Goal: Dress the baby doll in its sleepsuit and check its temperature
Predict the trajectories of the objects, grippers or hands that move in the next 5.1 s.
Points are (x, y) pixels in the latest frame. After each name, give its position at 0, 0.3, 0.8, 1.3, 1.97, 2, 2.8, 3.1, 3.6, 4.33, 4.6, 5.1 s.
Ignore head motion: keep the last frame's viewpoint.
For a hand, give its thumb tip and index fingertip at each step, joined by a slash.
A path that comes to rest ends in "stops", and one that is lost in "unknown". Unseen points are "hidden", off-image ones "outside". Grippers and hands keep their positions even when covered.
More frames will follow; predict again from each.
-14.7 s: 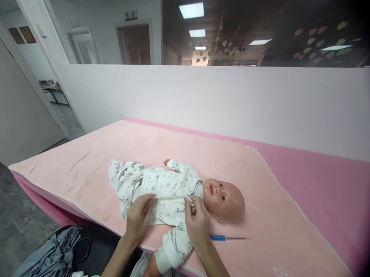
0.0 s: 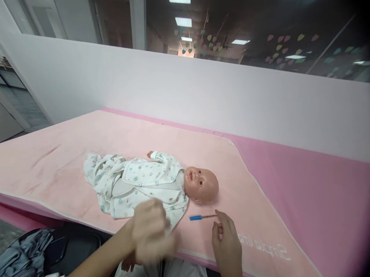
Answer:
white patterned sleepsuit: (138, 186) (138, 190) (139, 190) (143, 187) (144, 190) (144, 190) (143, 192) stops
thermometer with blue cap: (205, 217) (203, 215) (193, 186) hidden hidden hidden hidden hidden hidden hidden hidden hidden
right hand: (217, 223)/(215, 212) (217, 214)/(211, 210) (208, 190)/(203, 196) (185, 164)/(181, 165) (179, 165)/(172, 163) (179, 165)/(172, 164) (185, 181)/(183, 184) (189, 164)/(188, 172) (190, 163)/(185, 169) (190, 173)/(183, 171) (192, 172)/(185, 174) (194, 158)/(185, 154)

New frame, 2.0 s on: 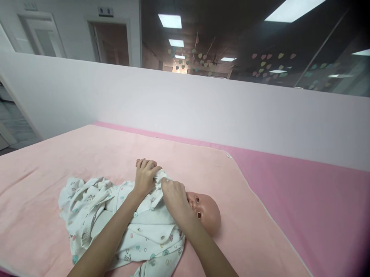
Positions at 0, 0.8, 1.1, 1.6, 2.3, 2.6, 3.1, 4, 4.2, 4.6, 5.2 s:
left hand: (153, 173)/(161, 170) (147, 188)/(152, 184) (146, 188)/(152, 184) (146, 188)/(152, 183) (146, 188)/(152, 183) (146, 188)/(152, 182) (145, 188)/(152, 183) (146, 188)/(152, 182) (146, 188)/(152, 184) (146, 188)/(152, 182) (146, 187)/(152, 180)
right hand: (172, 189)/(165, 188) (180, 214)/(177, 217) (184, 190)/(184, 199) (185, 190)/(179, 195) (184, 203)/(177, 199) (187, 201)/(179, 202) (189, 184)/(179, 177) (184, 199)/(182, 203) (186, 198)/(183, 202) (189, 176)/(182, 176) (186, 188)/(197, 199)

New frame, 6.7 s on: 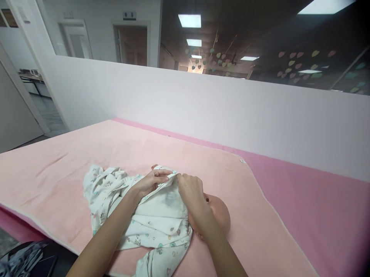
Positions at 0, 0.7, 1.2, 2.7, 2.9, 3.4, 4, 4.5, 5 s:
white patterned sleepsuit: (145, 209) (141, 213) (134, 213) stops
thermometer with blue cap: hidden (191, 179) (205, 271) (204, 262) stops
left hand: (170, 178)/(172, 173) (178, 199)/(182, 195) (177, 203)/(178, 204) (176, 205)/(180, 205) (174, 211)/(178, 208) (175, 206)/(176, 208) (170, 210)/(176, 203) (158, 215)/(165, 200) (157, 210)/(164, 200)
right hand: (185, 180)/(180, 181) (216, 173)/(211, 172) (232, 268)/(226, 262) (175, 209)/(175, 211) (176, 210)/(176, 208) (179, 212)/(175, 208) (178, 211)/(178, 204) (163, 208)/(160, 203) (167, 204)/(163, 204)

